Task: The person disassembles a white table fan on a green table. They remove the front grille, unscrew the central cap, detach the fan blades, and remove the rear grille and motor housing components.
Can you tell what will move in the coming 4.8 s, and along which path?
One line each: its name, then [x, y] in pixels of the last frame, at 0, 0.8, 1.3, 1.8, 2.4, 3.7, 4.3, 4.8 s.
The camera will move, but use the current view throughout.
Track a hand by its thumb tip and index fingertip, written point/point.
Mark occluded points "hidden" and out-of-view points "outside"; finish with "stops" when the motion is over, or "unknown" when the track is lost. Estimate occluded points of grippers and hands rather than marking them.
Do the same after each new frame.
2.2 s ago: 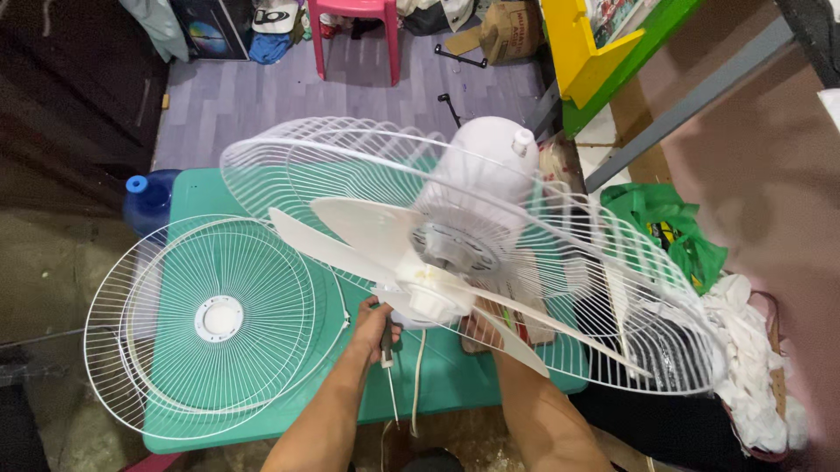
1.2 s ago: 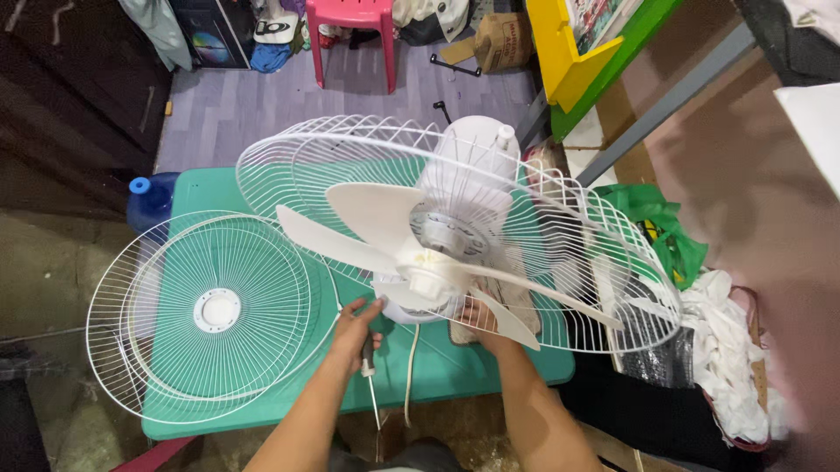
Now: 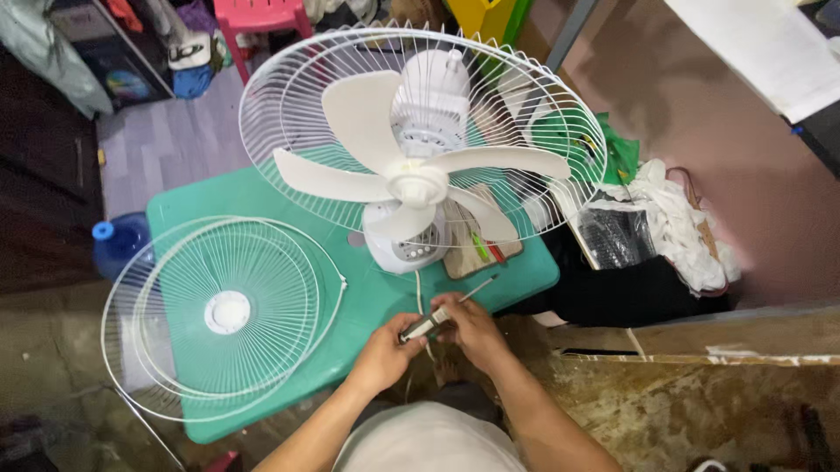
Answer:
dark-handled screwdriver: [437, 317] [484, 277] [479, 283] [473, 257] stops
left hand: [423, 337]/[420, 318] [418, 378]/[404, 366] [419, 388]/[407, 378] [394, 266]/[379, 259] [443, 208]/[408, 211] [430, 186]/[409, 214] [430, 208]/[406, 204] [400, 204]/[407, 234]
right hand: [449, 301]/[436, 304] [462, 277]/[465, 258] [444, 269]/[448, 250] [473, 315]/[479, 312] [460, 204]/[465, 169] [445, 197]/[445, 172] [451, 196]/[445, 173] [452, 199]/[446, 174]

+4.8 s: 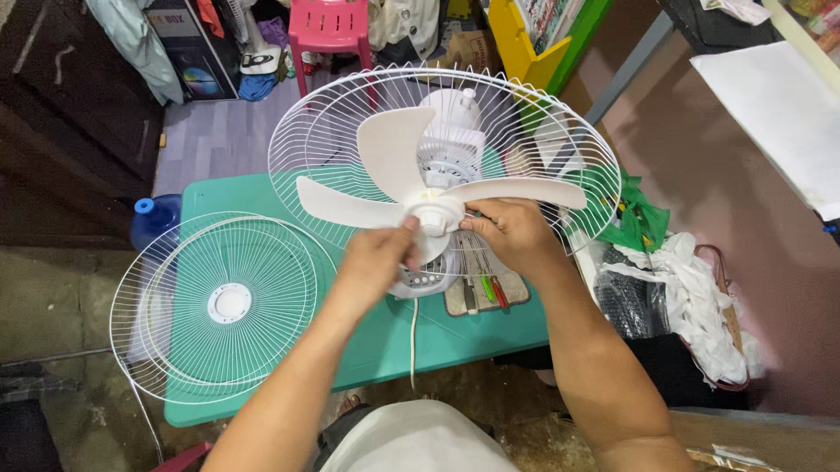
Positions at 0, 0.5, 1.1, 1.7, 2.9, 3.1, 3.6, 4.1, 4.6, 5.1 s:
left hand: [410, 222]/[413, 251] [442, 234]/[413, 218] [437, 237]/[428, 213] [438, 242]/[420, 219] [441, 239]/[405, 222] [440, 239]/[404, 221] [445, 231]/[405, 216] [444, 235]/[414, 217] [439, 237]/[407, 217] [444, 238]/[419, 217]

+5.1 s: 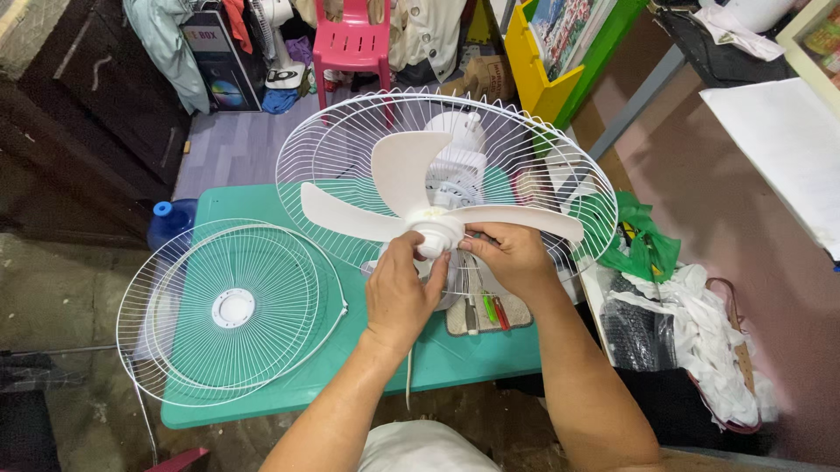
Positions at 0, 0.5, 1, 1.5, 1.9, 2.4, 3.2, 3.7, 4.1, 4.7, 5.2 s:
left hand: [445, 259]/[420, 238] [450, 266]/[424, 239] [444, 261]/[425, 241] [445, 261]/[428, 238] [451, 258]/[423, 232] [436, 271]/[430, 250] [447, 259]/[424, 227] [445, 261]/[418, 230] [445, 267]/[415, 230] [445, 265]/[430, 232] [437, 273]/[440, 240]

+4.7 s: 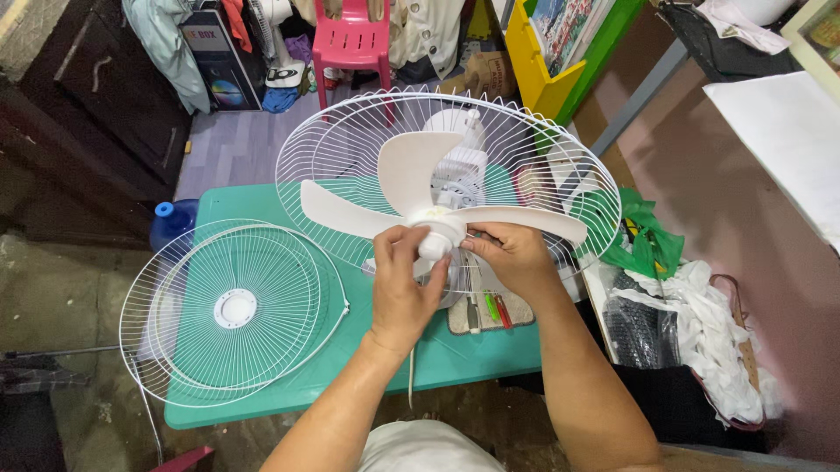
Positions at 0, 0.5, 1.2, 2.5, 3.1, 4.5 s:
white round blade cap: [433, 245] [432, 244] [291, 374] [291, 374] [291, 374] outside
white five-blade fan propeller: [437, 226] [434, 225] [420, 236] [475, 246] stops
left hand: [445, 262]/[430, 230] [437, 270]/[439, 238] [357, 295]/[351, 289] outside outside outside
right hand: [463, 245]/[460, 222] [463, 245]/[461, 224] [466, 261]/[462, 237] [446, 406]/[443, 398] outside outside

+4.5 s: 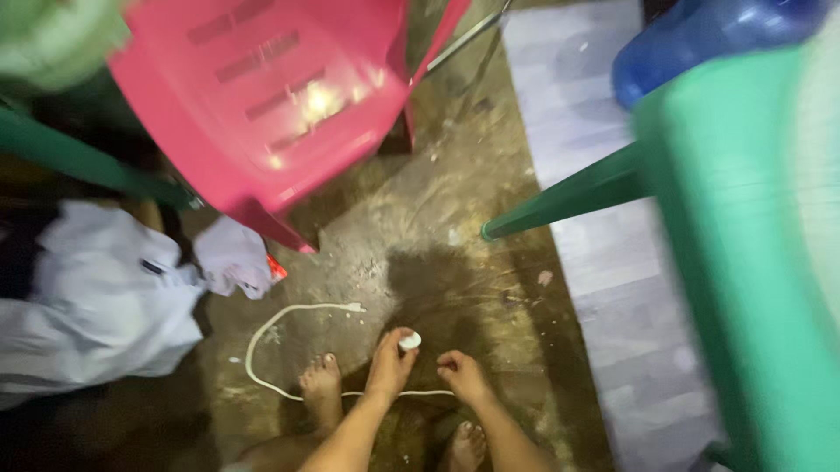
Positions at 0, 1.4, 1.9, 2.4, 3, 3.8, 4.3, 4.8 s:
white round blade cap: [409, 341] hidden outside outside outside stops
left hand: [414, 349]/[409, 333] outside outside outside unknown
right hand: [438, 370]/[440, 359] outside outside outside unknown

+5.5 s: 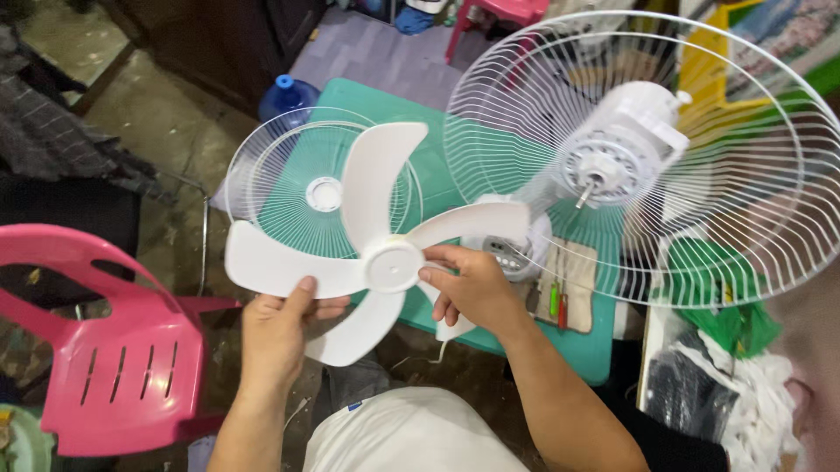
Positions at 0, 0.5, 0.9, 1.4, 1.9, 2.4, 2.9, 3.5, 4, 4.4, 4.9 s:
white five-blade fan propeller: [391, 265] [273, 187] [304, 176] [309, 186] [325, 156] stops
white grille lock nut: [595, 177] [595, 177] [595, 177] [595, 177] [595, 177] [595, 177] [595, 177] [595, 177] [595, 177] [570, 94] [574, 98]
left hand: [307, 282]/[322, 280] [218, 213]/[229, 211] [275, 192]/[281, 196] [287, 210]/[289, 211] [286, 216]/[290, 227] [377, 193]/[377, 189] [485, 172]/[487, 168] [542, 138]/[542, 134] [548, 132]/[553, 83] [572, 114]/[553, 68] [574, 115]/[558, 77]
right hand: [422, 275]/[415, 258] [362, 232]/[362, 231] [368, 219]/[371, 219] [372, 232]/[377, 231] [382, 221]/[389, 217] [480, 253]/[485, 246] [549, 228]/[546, 221] [577, 173]/[568, 171] [633, 117]/[634, 107] outside [714, 89]/[748, 67]

